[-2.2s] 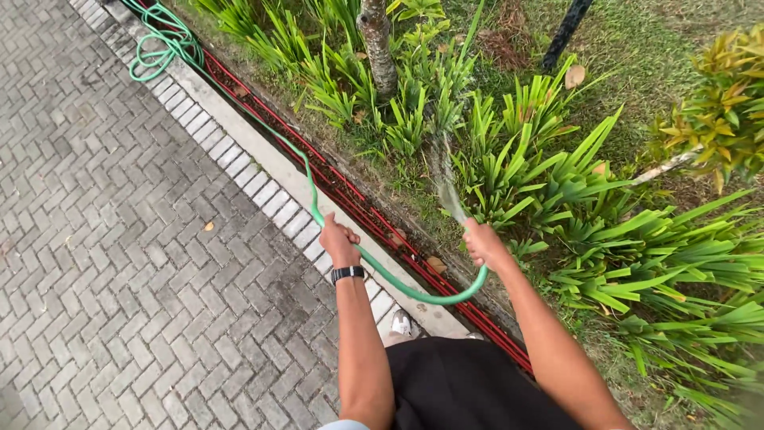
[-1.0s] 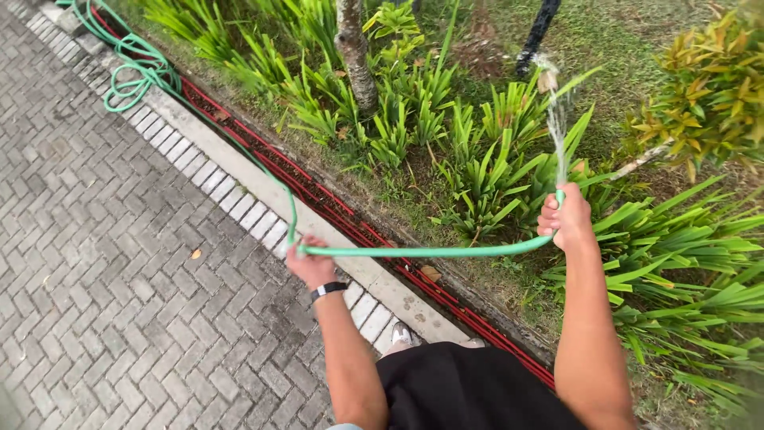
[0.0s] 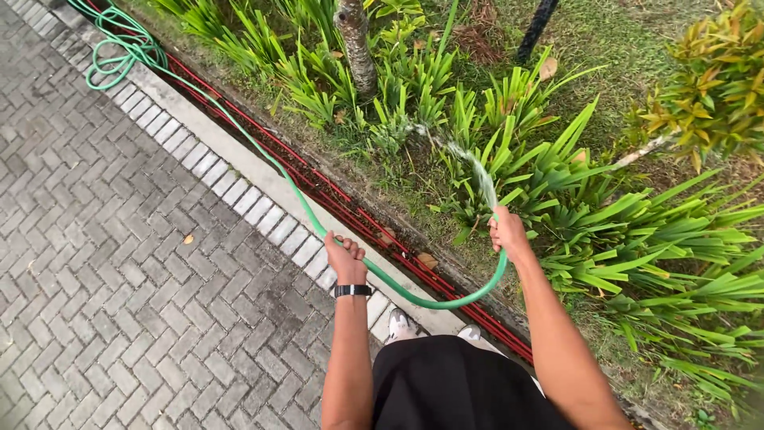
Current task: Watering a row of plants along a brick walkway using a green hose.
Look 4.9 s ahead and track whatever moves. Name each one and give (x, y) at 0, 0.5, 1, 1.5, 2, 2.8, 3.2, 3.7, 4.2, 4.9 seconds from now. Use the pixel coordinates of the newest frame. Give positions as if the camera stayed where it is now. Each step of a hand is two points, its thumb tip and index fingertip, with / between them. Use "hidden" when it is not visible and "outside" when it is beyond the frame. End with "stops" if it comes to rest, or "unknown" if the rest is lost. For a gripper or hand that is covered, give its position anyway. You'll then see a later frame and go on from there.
green garden hose: (418, 301) (411, 308) (411, 316) (409, 316) (409, 314) (402, 317) (400, 305) (401, 290) (384, 261) (373, 249)
left hand: (329, 231)/(339, 239) (316, 240)/(326, 249) (324, 245)/(333, 254) (325, 245)/(333, 254) (324, 243)/(332, 253) (321, 239)/(328, 248) (321, 230)/(328, 239) (326, 212)/(332, 221) (313, 197)/(319, 205) (318, 180)/(321, 189)
right hand: (494, 208)/(494, 228) (486, 214)/(486, 232) (472, 217)/(478, 239) (471, 214)/(473, 234) (466, 212)/(468, 230) (461, 223)/(465, 241) (463, 211)/(465, 229) (450, 198)/(456, 213) (439, 175)/(444, 186) (443, 176)/(443, 190)

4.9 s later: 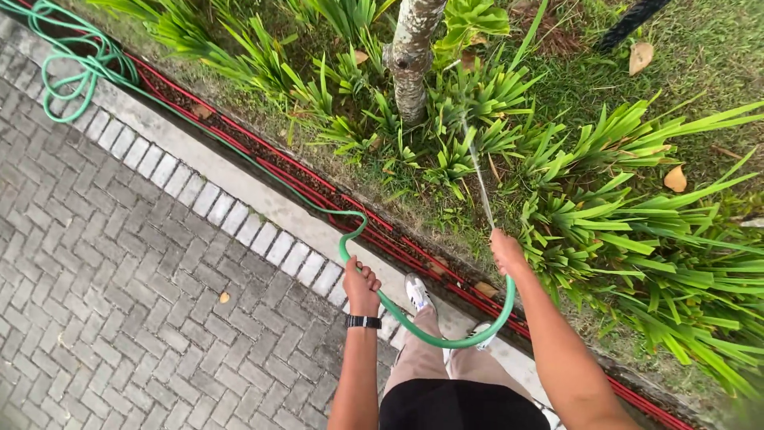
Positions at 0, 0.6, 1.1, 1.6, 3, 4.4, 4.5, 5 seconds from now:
green garden hose: (427, 339) (438, 355) (436, 354) (446, 357) (435, 332) (430, 330) (429, 329) (423, 328)
left hand: (352, 258)/(357, 269) (374, 263)/(379, 273) (368, 262)/(372, 273) (370, 282)/(374, 289) (334, 228)/(336, 241) (317, 246)/(324, 257) (315, 248)/(320, 258) (306, 256)/(312, 268)
right hand: (495, 235)/(496, 252) (482, 248)/(485, 267) (470, 247)/(473, 269) (464, 234)/(469, 256) (461, 224)/(465, 242) (466, 226)/(469, 244) (465, 224)/(469, 241) (454, 222)/(458, 235)

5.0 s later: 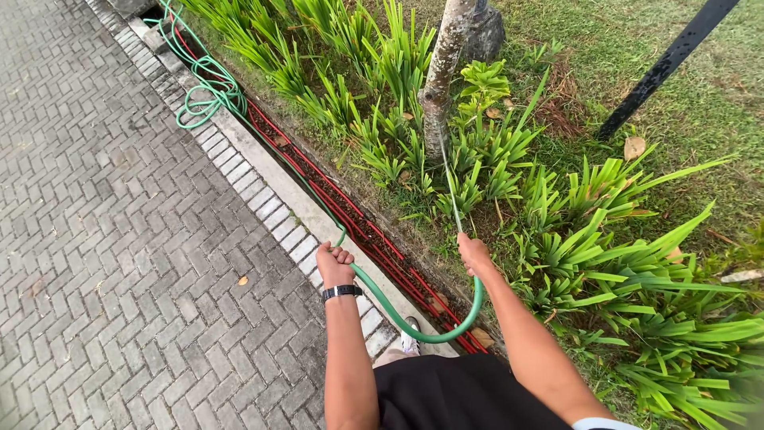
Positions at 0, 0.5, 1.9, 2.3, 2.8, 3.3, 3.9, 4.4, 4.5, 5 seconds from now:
green garden hose: (413, 333) (412, 334) (424, 340) (429, 340) (428, 341) (423, 348) (423, 354) (433, 363) (436, 365) (456, 400)
left hand: (327, 243)/(329, 253) (329, 242)/(330, 252) (343, 234)/(344, 244) (350, 228)/(350, 237) (351, 221)/(351, 230) (351, 227)/(351, 236) (341, 245)/(342, 256) (349, 254)/(350, 264) (351, 258)/(352, 268) (370, 289)/(372, 298)
right hand: (460, 242)/(461, 253) (463, 239)/(465, 252) (484, 262)/(488, 272) (491, 262)/(495, 275) (483, 264)/(487, 274) (463, 258)/(465, 271) (456, 257)/(459, 272) (482, 270)/(487, 283) (484, 271)/(490, 284) (493, 288)/(497, 304)

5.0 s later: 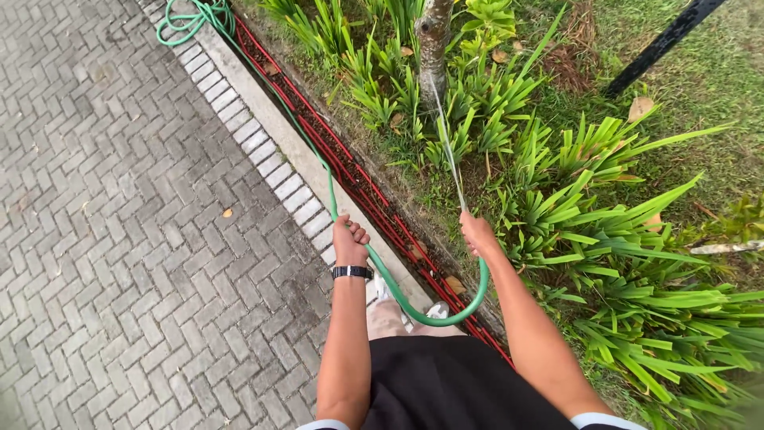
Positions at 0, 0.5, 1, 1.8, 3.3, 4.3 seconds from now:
green garden hose: (418, 317) (413, 331) (409, 343) (439, 404) (432, 429) outside
left hand: (345, 215)/(346, 224) (345, 225)/(346, 234) (348, 240)/(348, 250) (377, 300)/(376, 309) (369, 331)/(368, 342) (403, 348)/(402, 358)
right hand: (462, 219)/(464, 233) (463, 231)/(465, 247) (466, 239)/(465, 258) (500, 287)/(500, 305) (491, 302)/(490, 319) (512, 312)/(511, 330)

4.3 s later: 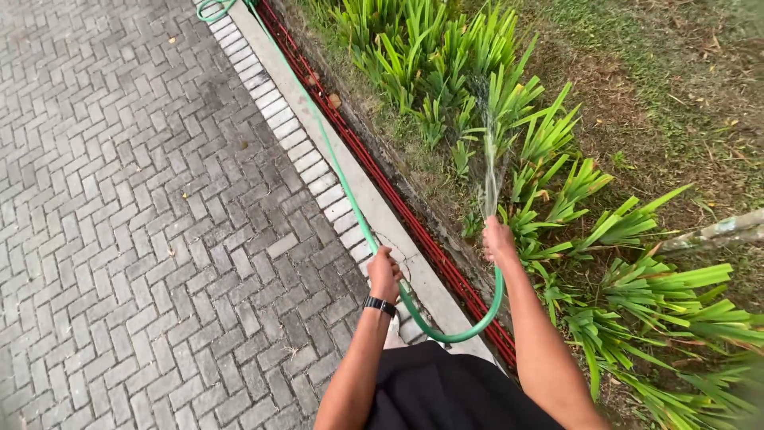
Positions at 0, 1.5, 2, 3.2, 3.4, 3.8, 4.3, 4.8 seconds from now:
green garden hose: (439, 338) (423, 330) (423, 324) (420, 228) (418, 218) (430, 215) (438, 193) (438, 199)
left hand: (388, 250)/(387, 258) (366, 253)/(364, 261) (366, 243)/(363, 253) (373, 160)/(371, 167) (375, 149)/(372, 156) (395, 149)/(392, 155) (402, 146)/(397, 153) (409, 146)/(405, 152)
right hand: (489, 222)/(487, 237) (492, 223)/(491, 242) (489, 227)/(491, 246) (475, 141)/(476, 158) (473, 142)/(473, 158) (491, 135)/(490, 154) (513, 95)/(510, 117) (503, 104)/(498, 122)

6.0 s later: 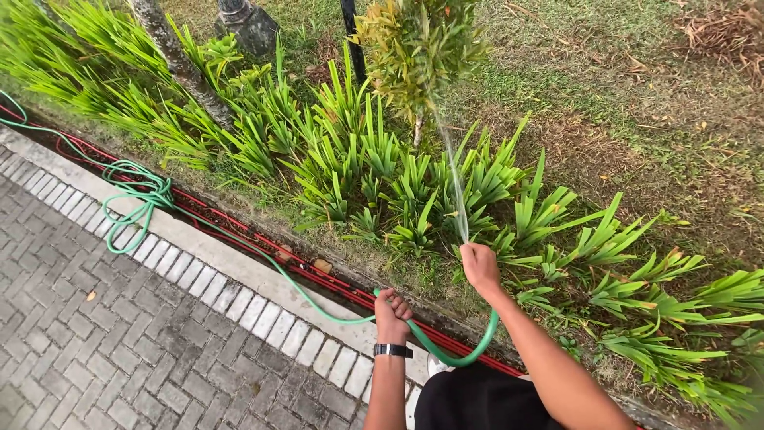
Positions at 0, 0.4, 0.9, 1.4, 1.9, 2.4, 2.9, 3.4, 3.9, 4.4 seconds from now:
green garden hose: (446, 360) (445, 358) (448, 358) (443, 352) (440, 345) (441, 343) (442, 350) (448, 360) (450, 382) (466, 427)
left hand: (389, 289)/(389, 298) (390, 287)/(389, 296) (389, 286)/(389, 293) (384, 289)/(382, 297) (379, 288)/(377, 296) (377, 285)/(376, 295) (376, 287)/(374, 297) (373, 295)/(371, 304) (386, 292)/(384, 301) (414, 300)/(411, 309)
right hand: (463, 245)/(469, 264) (472, 243)/(472, 259) (486, 239)/(483, 254) (474, 228)/(475, 247) (461, 214)/(462, 233) (463, 210)/(463, 229) (467, 221)/(469, 243) (490, 230)/(490, 254) (516, 271)/(511, 294) (552, 328)/(543, 351)

